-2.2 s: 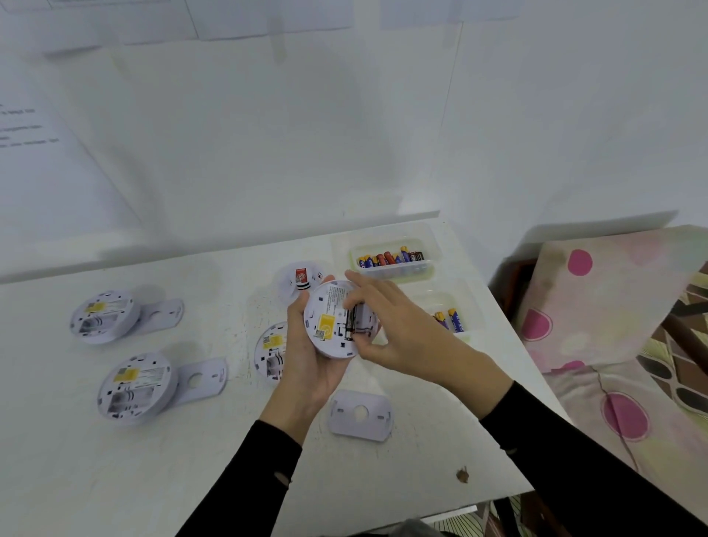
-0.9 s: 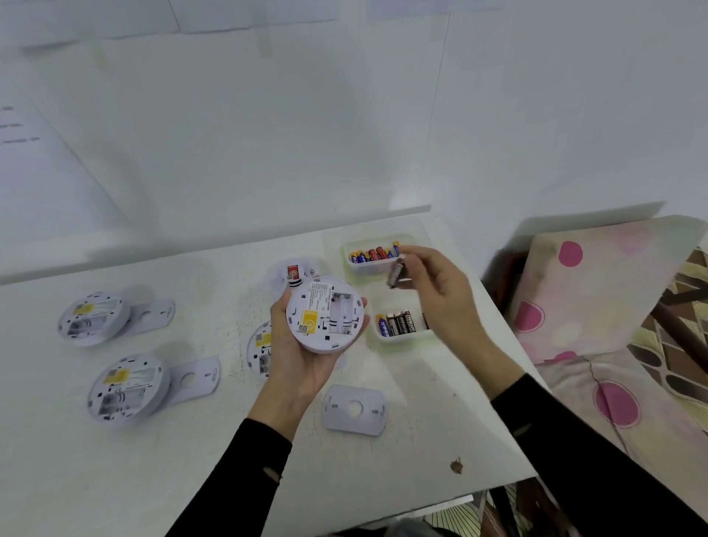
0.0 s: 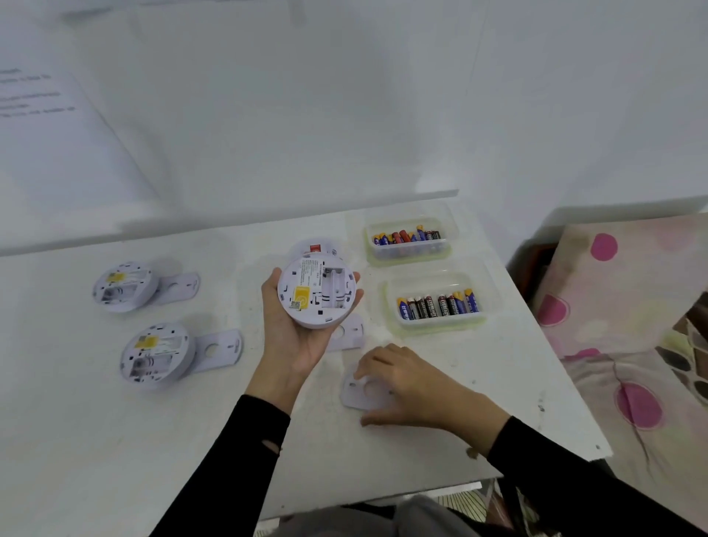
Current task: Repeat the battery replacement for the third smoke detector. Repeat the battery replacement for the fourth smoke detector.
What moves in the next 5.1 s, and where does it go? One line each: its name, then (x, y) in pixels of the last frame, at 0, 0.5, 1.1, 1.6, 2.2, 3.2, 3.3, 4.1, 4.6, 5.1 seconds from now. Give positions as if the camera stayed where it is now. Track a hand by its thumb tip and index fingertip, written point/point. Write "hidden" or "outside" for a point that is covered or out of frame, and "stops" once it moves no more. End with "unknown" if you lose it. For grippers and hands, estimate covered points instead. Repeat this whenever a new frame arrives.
round white smoke detector: (317, 290) (255, 286) (208, 264) (215, 267) stops
white mounting plate: (367, 390) (328, 329) (253, 269) (263, 271) stops
round white smoke detector: (314, 252) (314, 252) (314, 252) (309, 250) (302, 248) (356, 277) (358, 278) (370, 270) (364, 275) (362, 281)
white mounting plate: hidden hidden hidden hidden hidden (360, 272) (363, 274) (376, 266) (371, 272) (369, 278)
left hand: (286, 266)/(329, 258) (257, 287)/(271, 269) (198, 249)/(199, 258) (210, 251)/(210, 260) (283, 232)/(277, 218) (323, 248)/(370, 242) (325, 250)/(374, 245) (343, 239)/(379, 230) (341, 244)/(376, 237) (340, 249)/(382, 252)
right hand: (361, 419)/(357, 376) (324, 351)/(315, 315) (250, 285)/(245, 253) (260, 264)/(262, 231) (288, 275)/(291, 207) (352, 299)/(364, 250) (354, 300)/(365, 253) (373, 303)/(376, 237) (369, 314)/(372, 248) (369, 319)/(372, 258)

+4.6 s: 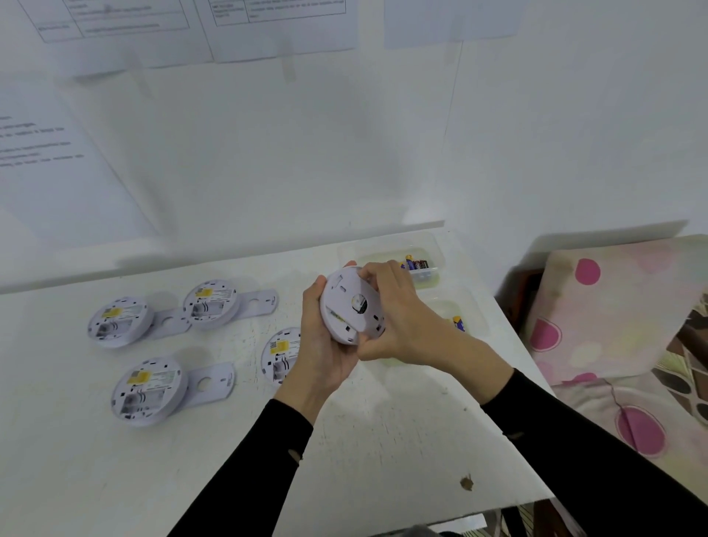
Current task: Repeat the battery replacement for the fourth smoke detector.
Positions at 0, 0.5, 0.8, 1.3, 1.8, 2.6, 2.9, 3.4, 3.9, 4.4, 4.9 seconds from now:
round white smoke detector: (353, 306) (351, 311) (349, 317) (306, 307) (332, 322) (344, 311) (344, 306) (336, 307) (338, 307) (351, 305) (357, 307)
white mounting plate: (357, 302) (356, 308) (354, 318) (375, 399) (376, 407) stops
black AA battery: hidden hidden hidden (320, 317) (344, 340) (354, 325) (354, 322) (412, 301) hidden hidden hidden
black AA battery: hidden hidden hidden (313, 310) (340, 331) (349, 318) (348, 314) (343, 313) (345, 313) (359, 311) (364, 312)
left hand: (328, 276)/(363, 269) (328, 281)/(368, 283) (325, 289)/(364, 290) (278, 287)/(311, 277) (308, 295)/(342, 287) (317, 284)/(343, 272) (315, 281)/(342, 269) (305, 286)/(332, 273) (308, 285)/(335, 274) (321, 283)/(347, 271) (329, 285)/(353, 274)
right hand: (357, 343)/(359, 280) (358, 349)/(359, 289) (359, 354)/(349, 293) (385, 428)/(369, 375) (384, 344)/(374, 338) (385, 323)/(368, 316) (367, 311)/(364, 313) (412, 287)/(415, 281) (399, 290)/(391, 282) (348, 331)/(363, 285) (353, 330)/(368, 286)

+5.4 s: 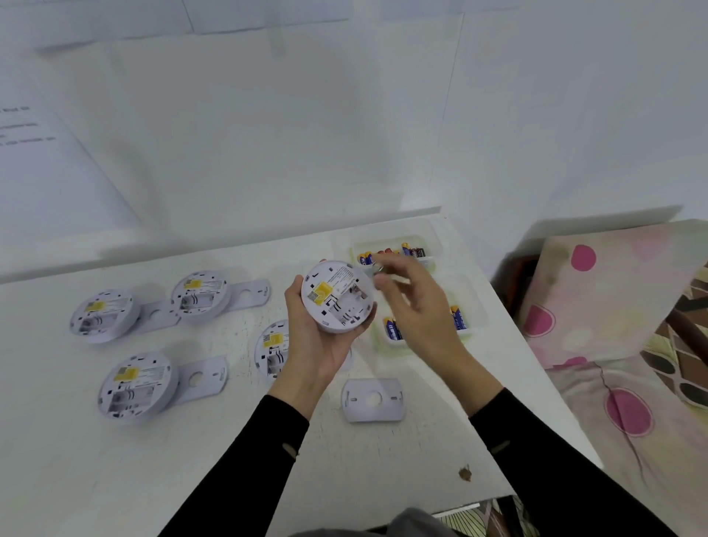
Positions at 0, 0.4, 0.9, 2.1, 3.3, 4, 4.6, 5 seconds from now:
round white smoke detector: (337, 296) (329, 290) (325, 280) (321, 256) (322, 257) (319, 250) stops
black AA battery: (376, 269) (393, 327) stops
red AA battery: (381, 256) (381, 256) (381, 256) (337, 258) (334, 271) (332, 265) stops
red AA battery: (390, 254) (390, 254) (390, 254) (390, 254) (390, 254) (393, 255) (338, 245) (333, 241)
left hand: (306, 276)/(342, 270) (303, 270)/(336, 265) (300, 259)/(333, 253) (290, 239)/(325, 232) (296, 238)/(332, 232) (298, 230)/(326, 222) (294, 227)/(333, 226) (293, 228)/(332, 224)
right hand: (378, 278)/(371, 262) (388, 311)/(390, 309) (400, 261)/(411, 278) (343, 243)/(348, 241) (353, 264)/(348, 258) (386, 248)/(391, 251) (336, 250)/(335, 239) (326, 256)/(325, 235)

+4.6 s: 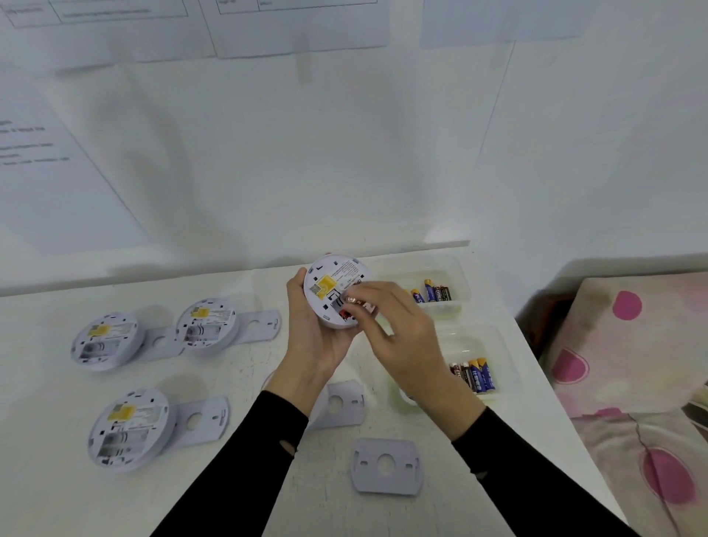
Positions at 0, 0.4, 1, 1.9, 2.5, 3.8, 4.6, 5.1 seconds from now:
round white smoke detector: (337, 291) (337, 293) (340, 293) (323, 339) (309, 356) (336, 295) (324, 294) (320, 287)
white mounting plate: (386, 466) (386, 466) (386, 466) (386, 466) (383, 438) (340, 291) (329, 290) (331, 282)
red AA battery: (348, 312) (351, 310) (356, 306) (335, 359) (322, 374) hidden hidden hidden
red AA battery: (357, 300) (353, 295) (349, 297) (329, 348) (315, 364) hidden hidden hidden
left hand: (310, 269)/(353, 269) (309, 271)/(352, 267) (311, 274)/(353, 266) (297, 308)/(336, 305) (280, 324)/(324, 314) (304, 278)/(329, 257) (289, 265)/(315, 250) (287, 253)/(312, 237)
right hand: (355, 303)/(354, 290) (343, 309)/(343, 285) (339, 313)/(368, 269) (372, 446)/(379, 427) (376, 482)/(377, 421) (328, 321)/(354, 268) (312, 323)/(334, 262) (307, 312)/(348, 265)

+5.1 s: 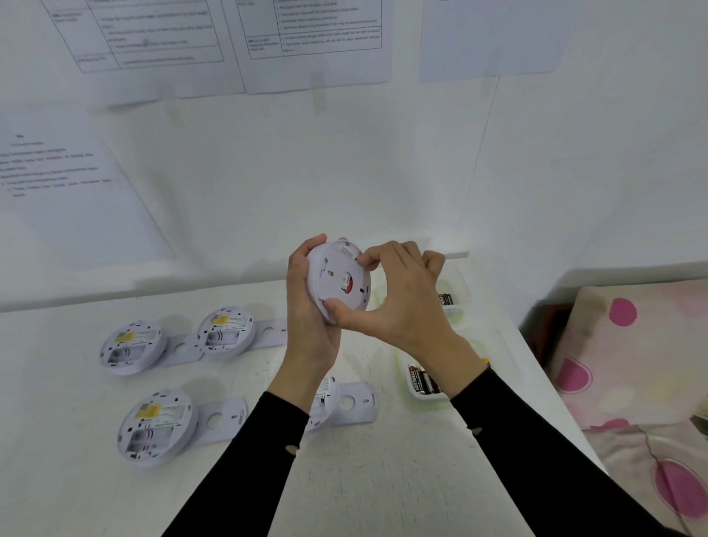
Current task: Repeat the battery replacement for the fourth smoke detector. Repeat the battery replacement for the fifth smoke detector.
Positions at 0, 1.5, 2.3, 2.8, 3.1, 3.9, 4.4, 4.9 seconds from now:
round white smoke detector: (337, 281) (325, 317) (323, 323) (323, 323) hidden hidden hidden hidden
round white smoke detector: (321, 402) (321, 402) (302, 396) (310, 379) (323, 339) (340, 317) (343, 308) (352, 307)
blue and yellow AA battery: hidden (388, 303) (388, 303) (388, 303) (388, 303) (392, 301) (390, 283) (372, 319)
left hand: (307, 253)/(329, 240) (335, 342)/(323, 292) (323, 437)/(296, 360) (338, 417)/(298, 347) (352, 375)/(305, 305) (367, 356)/(322, 289) (373, 348)/(326, 284) (324, 295)/(333, 279)
right hand: (326, 303)/(360, 264) (364, 345)/(359, 347) (345, 427)/(342, 383) (358, 411)/(352, 369) (400, 288)/(389, 290) (387, 294)/(392, 289) (406, 278)/(408, 278) (383, 313)/(386, 313)

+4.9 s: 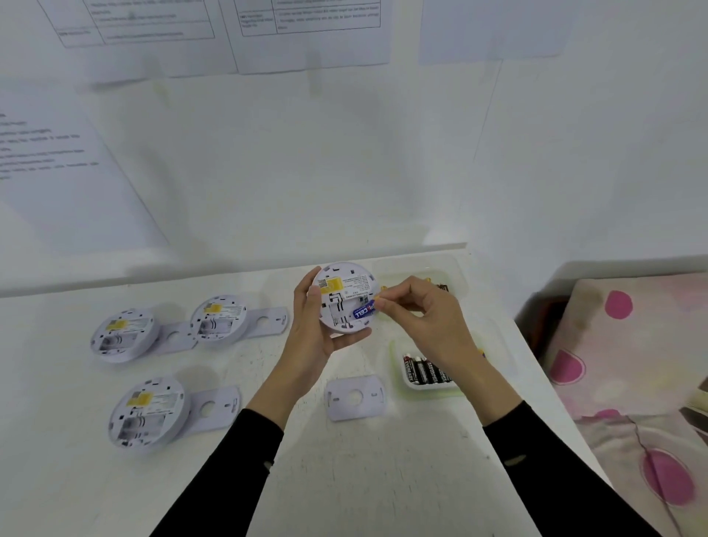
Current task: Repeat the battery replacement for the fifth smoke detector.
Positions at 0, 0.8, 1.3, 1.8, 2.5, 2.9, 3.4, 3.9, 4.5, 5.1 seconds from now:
round white smoke detector: (345, 297) (339, 294) (345, 292) (332, 292) (329, 290) (341, 294) (342, 297) (346, 303) (331, 299) (293, 321)
blue and yellow AA battery: (366, 309) (343, 314) (348, 311) (338, 310) (335, 309) (342, 314) (348, 314) (351, 322) (337, 318) (302, 342)
blue and yellow AA battery: hidden hidden hidden (401, 292) (391, 270) (350, 303) (346, 304) (350, 311) (337, 307) (297, 333)
left hand: (318, 284)/(328, 268) (311, 282)/(322, 262) (316, 276)/(328, 259) (303, 279)/(314, 263) (301, 279)/(310, 262) (312, 281)/(325, 265) (334, 293)/(330, 271) (338, 312)/(337, 277) (324, 307)/(317, 274) (257, 318)/(281, 303)
right hand: (378, 303)/(381, 303) (361, 309)/(363, 310) (365, 313)/(369, 313) (396, 279)/(402, 286) (392, 259)/(396, 259) (352, 302)/(352, 295) (375, 285)/(372, 266) (377, 292)/(367, 283) (379, 300)/(371, 286) (343, 412)/(343, 371)

